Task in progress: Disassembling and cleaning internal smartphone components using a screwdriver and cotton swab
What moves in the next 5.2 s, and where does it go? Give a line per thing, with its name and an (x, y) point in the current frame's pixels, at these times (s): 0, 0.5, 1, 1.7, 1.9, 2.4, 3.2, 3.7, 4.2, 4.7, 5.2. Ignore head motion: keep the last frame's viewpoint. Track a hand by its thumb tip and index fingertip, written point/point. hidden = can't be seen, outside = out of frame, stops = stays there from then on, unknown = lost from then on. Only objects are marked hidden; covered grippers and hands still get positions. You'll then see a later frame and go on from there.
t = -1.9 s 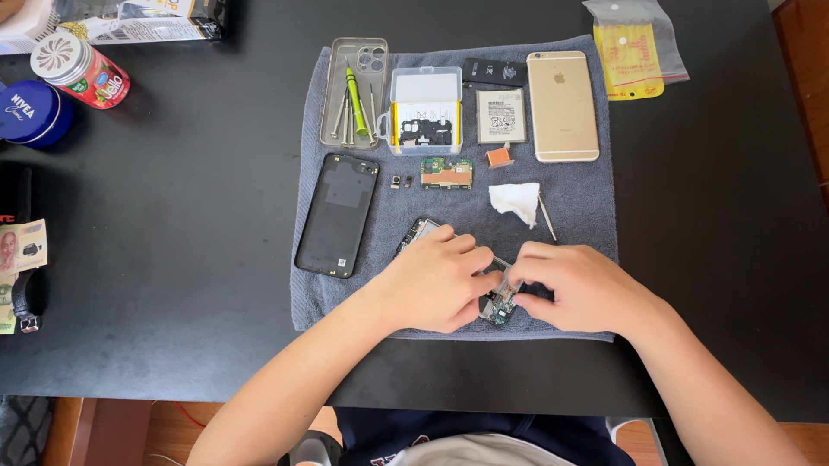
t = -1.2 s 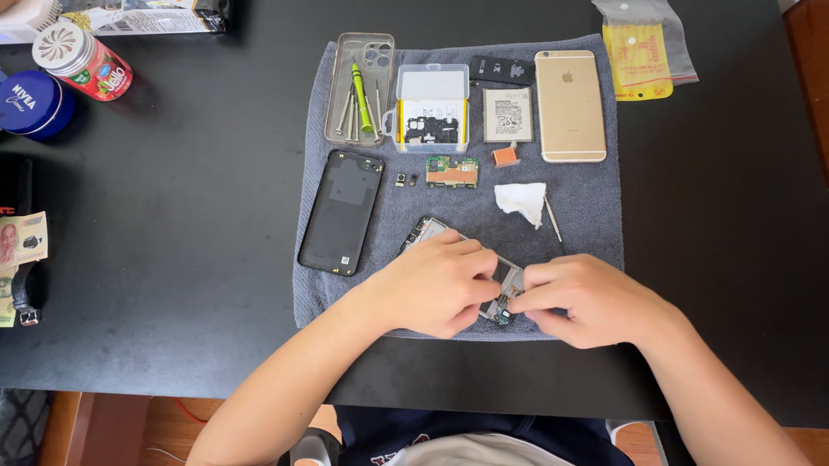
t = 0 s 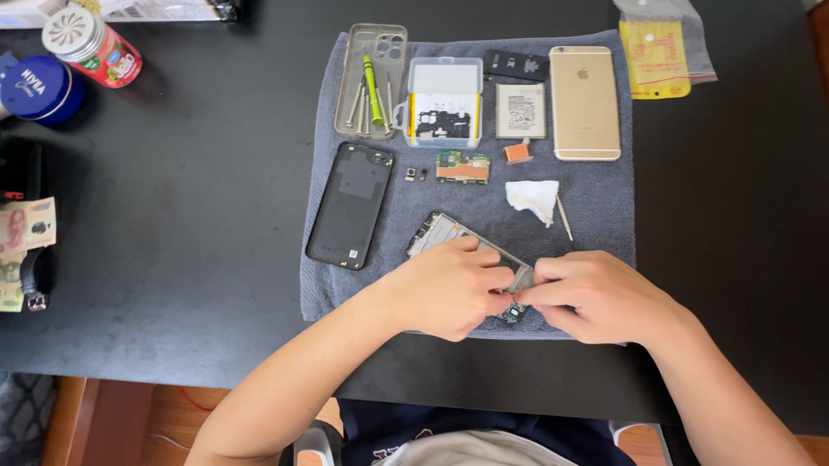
left hand: (487, 301)/(484, 306) (477, 300)/(469, 309) (475, 305)/(472, 314) (479, 304)/(477, 308) (477, 304)/(476, 309) (475, 306)/(477, 310) (475, 304)/(472, 312) (477, 306)/(469, 310) (477, 302)/(467, 308) (477, 306)/(471, 310) (488, 309)/(493, 311)
right hand: (539, 297)/(544, 314) (537, 303)/(515, 304) (533, 305)/(516, 307) (528, 301)/(533, 320) (529, 297)/(527, 306) (521, 295)/(527, 289) (517, 300)/(521, 287) (518, 302)/(521, 287) (518, 298)/(523, 287) (521, 296)/(526, 285) (538, 294)/(535, 285)

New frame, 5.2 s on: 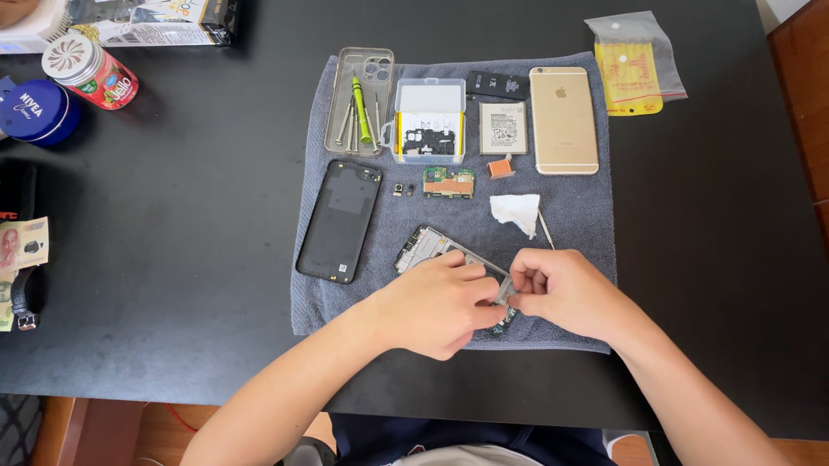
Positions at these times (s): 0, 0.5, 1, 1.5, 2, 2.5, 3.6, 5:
left hand: (473, 320)/(478, 321) (474, 316)/(478, 321) (425, 241)/(422, 245) (424, 259)/(415, 263) (432, 239)/(420, 252) (427, 225)/(420, 235) (423, 251)/(418, 250) (428, 246)/(425, 260)
right hand: (523, 304)/(520, 295) (526, 296)/(522, 291) (521, 288)/(521, 285) (501, 298)/(481, 273) stops

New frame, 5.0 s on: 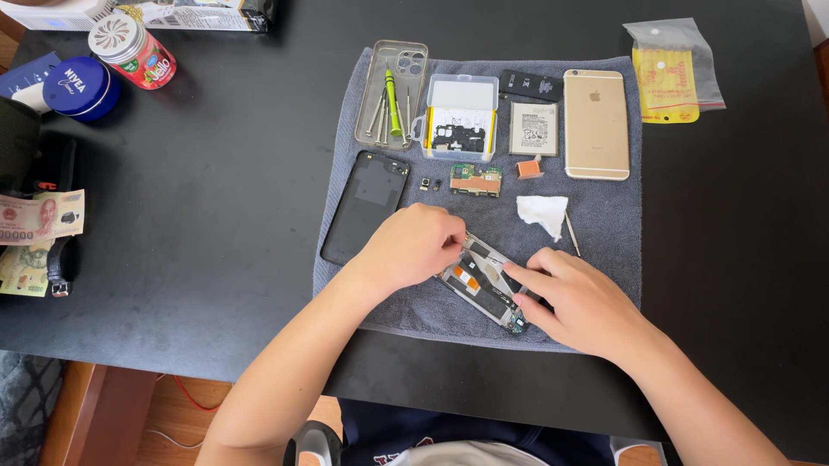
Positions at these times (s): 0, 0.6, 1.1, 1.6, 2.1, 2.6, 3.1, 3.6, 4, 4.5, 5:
left hand: (452, 240)/(448, 254) (435, 251)/(436, 254) (442, 261)/(454, 247) (432, 247)/(441, 241) (423, 249)/(421, 259) (434, 261)/(426, 253) (429, 261)/(427, 252) (431, 256)/(426, 252) (434, 262)/(429, 253) stops

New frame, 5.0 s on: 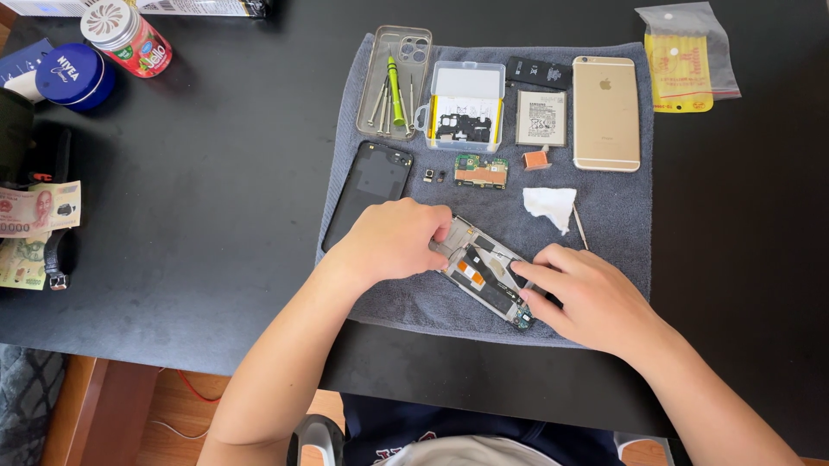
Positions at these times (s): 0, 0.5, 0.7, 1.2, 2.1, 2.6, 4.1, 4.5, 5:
left hand: (438, 259)/(434, 245) (438, 260)/(435, 244) (431, 249)/(430, 239) (434, 245)/(426, 240) (423, 243)/(425, 247) (423, 215)/(419, 228) (445, 251)/(438, 250) (444, 246)/(437, 249) (423, 247)/(406, 257)
right hand: (528, 292)/(513, 268) (528, 291)/(512, 266) (528, 291)/(514, 267) (528, 291)/(514, 267) (528, 292)/(513, 267) (530, 292)/(514, 267) (529, 293)/(514, 269) (528, 293)/(514, 269) (556, 267)/(539, 252)

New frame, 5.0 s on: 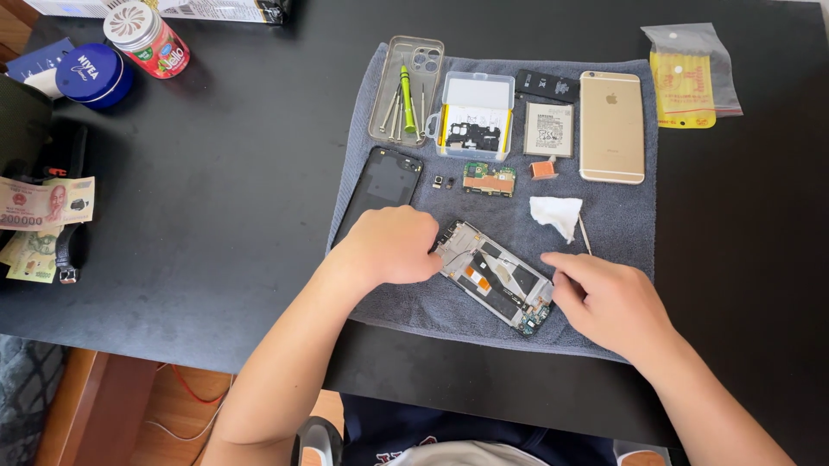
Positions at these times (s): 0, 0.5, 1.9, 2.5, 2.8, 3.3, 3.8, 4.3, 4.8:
left hand: (430, 251)/(414, 260) (435, 248)/(422, 239) (450, 250)/(437, 240) (456, 244)/(450, 240) (456, 243)/(450, 239) (444, 184)/(449, 184) (456, 128)/(459, 132) (462, 140)/(457, 125) (455, 121)/(449, 123)
right hand: (561, 275)/(544, 259) (551, 294)/(529, 280) (526, 331)/(529, 329) (516, 331)/(551, 323) (510, 328)/(547, 319) (508, 315)/(544, 315) (513, 317)/(543, 313) (514, 312)/(542, 315) (521, 304)/(544, 308)

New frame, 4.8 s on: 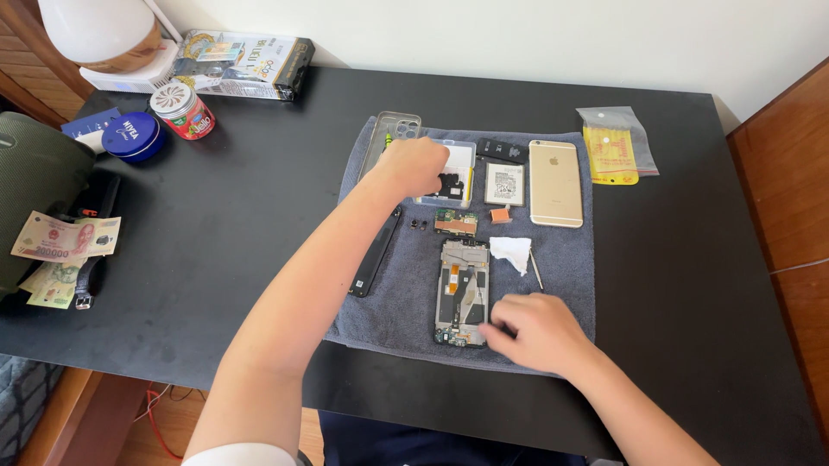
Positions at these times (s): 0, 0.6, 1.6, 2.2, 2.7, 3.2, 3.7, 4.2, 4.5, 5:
white cotton wipe: (512, 251) (510, 247) (519, 251) (492, 260) (489, 259) (489, 259) (490, 258) stops
small black speaker module: (446, 183) (441, 186) (470, 250) (468, 265) (466, 267) (467, 267) (469, 267) stops
left hand: (429, 177)/(425, 179) (433, 197)/(437, 192) (457, 244)/(471, 247) (477, 269)/(491, 265) (474, 270)/(485, 264) stops
right hand: (484, 329)/(504, 332) (511, 281)/(510, 266) (514, 251)/(533, 275) (500, 268)/(494, 269) (497, 271)/(487, 272) (493, 270)/(487, 272) (498, 267)/(490, 271) stops

